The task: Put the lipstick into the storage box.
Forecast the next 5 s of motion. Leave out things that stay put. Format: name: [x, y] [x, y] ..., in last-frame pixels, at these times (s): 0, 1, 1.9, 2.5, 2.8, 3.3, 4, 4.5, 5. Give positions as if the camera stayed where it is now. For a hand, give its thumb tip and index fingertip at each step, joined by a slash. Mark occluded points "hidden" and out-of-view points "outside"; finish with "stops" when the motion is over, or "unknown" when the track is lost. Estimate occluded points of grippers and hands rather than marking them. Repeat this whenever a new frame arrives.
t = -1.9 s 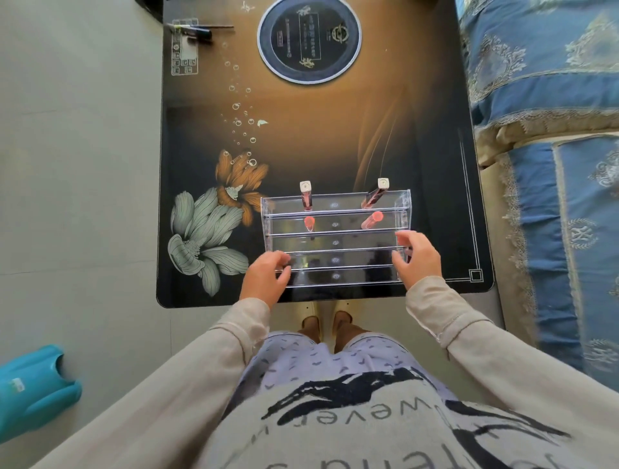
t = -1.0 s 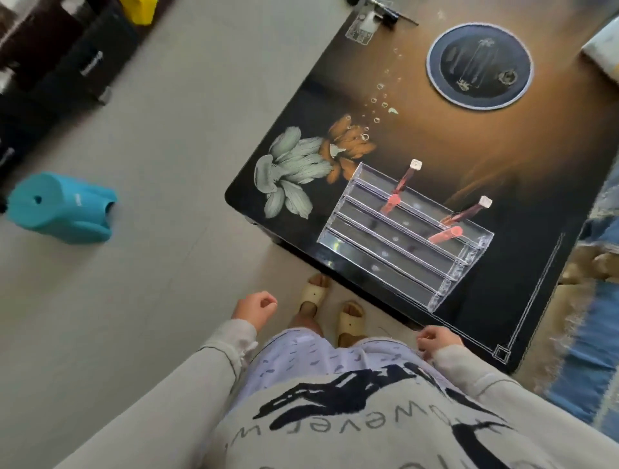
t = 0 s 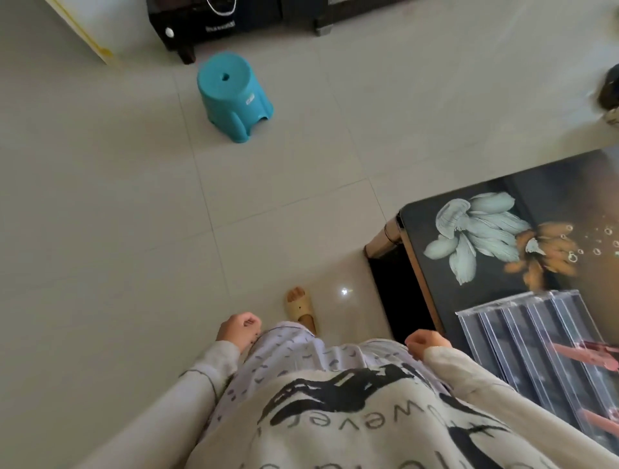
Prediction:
left hand: [256, 326]/[264, 330] [274, 144]/[277, 146] [414, 11]/[421, 10] [494, 5]/[493, 12] outside outside outside outside outside
right hand: [412, 345]/[405, 345] [398, 154]/[393, 159] [445, 123]/[438, 126] [578, 74]/[567, 83] [599, 78]/[588, 83] [596, 77]/[585, 82] outside outside outside

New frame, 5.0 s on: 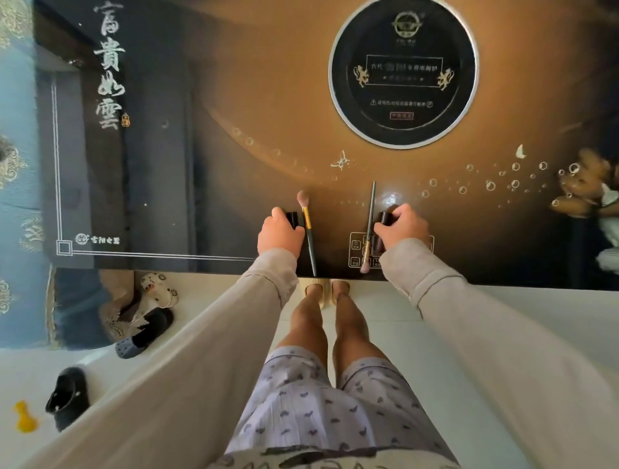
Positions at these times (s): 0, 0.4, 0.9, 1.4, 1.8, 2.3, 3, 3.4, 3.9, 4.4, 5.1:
dark lipstick with black cap: [292, 223] [272, 258] [245, 320] [400, 289] [491, 330] [561, 336] outside outside outside outside outside
dark lipstick with black cap: [382, 232] [395, 266] [429, 356] [452, 438] outside outside outside outside outside outside outside
left hand: [294, 227]/[282, 221] [277, 253]/[268, 247] [250, 315]/[249, 311] [404, 295]/[401, 278] [499, 335]/[491, 316] [571, 343]/[560, 323] outside outside outside outside outside
right hand: [377, 224]/[388, 218] [384, 260]/[389, 249] [422, 349]/[428, 335] [453, 438]/[456, 428] outside/[518, 465] outside outside outside outside outside outside

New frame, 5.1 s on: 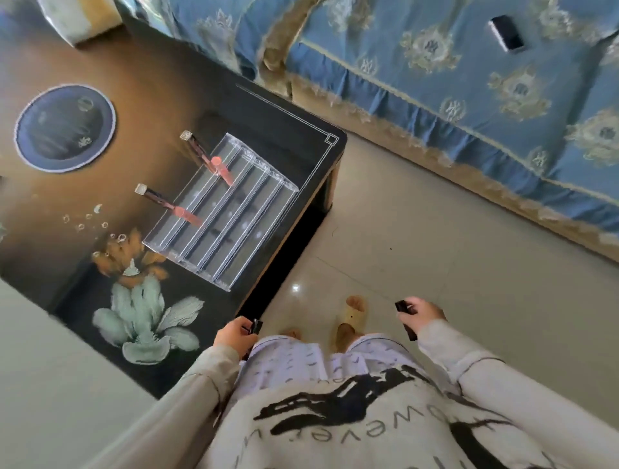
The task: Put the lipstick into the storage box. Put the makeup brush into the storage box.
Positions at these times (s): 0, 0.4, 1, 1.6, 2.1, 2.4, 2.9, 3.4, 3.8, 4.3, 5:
dark lipstick with black cap: [254, 332] [268, 338] [249, 301] [221, 255] [205, 231] [206, 233] [209, 233] stops
dark lipstick with black cap: [406, 319] [385, 265] [364, 231] [275, 188] [241, 175] [241, 180] [243, 186] stops
left hand: [254, 335]/[249, 326] [268, 341]/[262, 335] [246, 299]/[242, 298] [216, 250]/[208, 253] [205, 226]/[197, 227] [207, 227]/[199, 228] [211, 226]/[202, 227] [212, 249]/[206, 250] [255, 332]/[252, 330] [266, 338]/[270, 333] [409, 384]/[409, 374]
right hand: [397, 313]/[399, 306] [375, 262]/[374, 254] [359, 235]/[358, 229] [265, 192]/[266, 184] [238, 178]/[234, 169] [237, 183]/[233, 175] [237, 189]/[233, 179] [262, 185]/[258, 177] [348, 212]/[347, 214] [321, 200]/[322, 204] [281, 310]/[287, 314]

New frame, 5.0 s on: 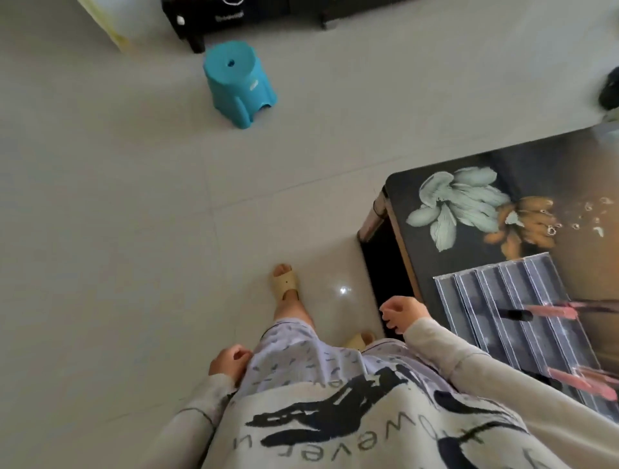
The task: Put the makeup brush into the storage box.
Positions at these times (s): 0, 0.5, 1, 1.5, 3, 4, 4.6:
left hand: [250, 355]/[256, 362] [209, 235]/[215, 237] [237, 141]/[240, 135] [277, 78]/[281, 73] outside outside outside
right hand: [387, 312]/[379, 313] [341, 245]/[337, 247] [347, 174]/[345, 179] [387, 98]/[382, 104] [580, 53]/[570, 58] [576, 56]/[569, 60] outside

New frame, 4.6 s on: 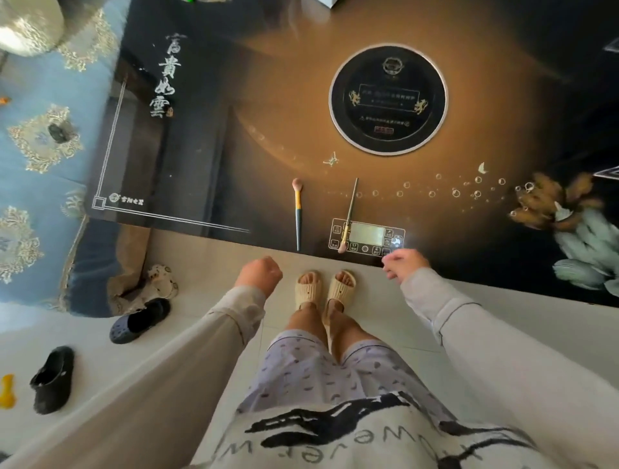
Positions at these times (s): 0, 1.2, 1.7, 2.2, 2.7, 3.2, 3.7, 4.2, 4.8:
makeup brush with gold ferrule: [298, 213] [268, 275] [236, 290] [367, 278] [437, 336] [557, 378] outside outside outside
thin dark-handled makeup brush: [349, 216] [378, 271] [400, 337] [408, 432] outside outside outside outside outside
left hand: [271, 269]/[274, 269] [272, 268]/[270, 268] [238, 292]/[239, 291] [365, 279]/[364, 275] [438, 341]/[429, 333] [563, 386]/[547, 375] outside outside outside
right hand: [386, 264]/[378, 270] [375, 277]/[379, 277] [395, 345]/[398, 346] [401, 447]/[399, 436] outside outside outside outside outside

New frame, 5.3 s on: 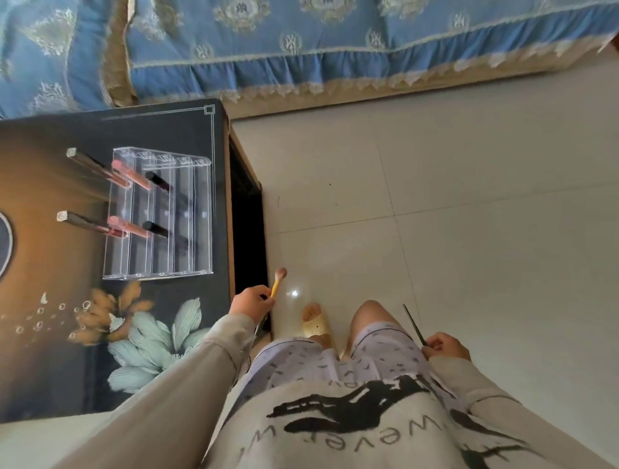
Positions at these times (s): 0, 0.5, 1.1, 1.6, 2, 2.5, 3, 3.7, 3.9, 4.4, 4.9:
makeup brush with gold ferrule: [270, 298] [272, 286] [286, 286] [221, 249] [219, 231] [175, 201] [176, 206] stops
thin dark-handled makeup brush: [422, 339] [393, 219] [319, 156] [289, 148] [252, 137] [251, 123] [259, 122] [212, 167] [196, 198] [201, 214] [201, 211]
left hand: [272, 297]/[273, 299] [275, 287]/[279, 290] [286, 284]/[290, 285] [221, 247]/[225, 250] [218, 235]/[221, 234] [178, 202]/[174, 205] [185, 207]/[179, 209] [216, 235]/[212, 233] [258, 255]/[258, 255] [283, 259]/[285, 259] [270, 261]/[274, 259]
right hand: [425, 350]/[425, 348] [399, 225]/[400, 224] [329, 160]/[326, 158] [299, 149]/[295, 146] [263, 136]/[254, 130] [262, 121]/[254, 117] [268, 119]/[262, 117] [215, 159]/[217, 165] [195, 188]/[196, 196] [203, 198]/[196, 210] [218, 198]/[197, 210]

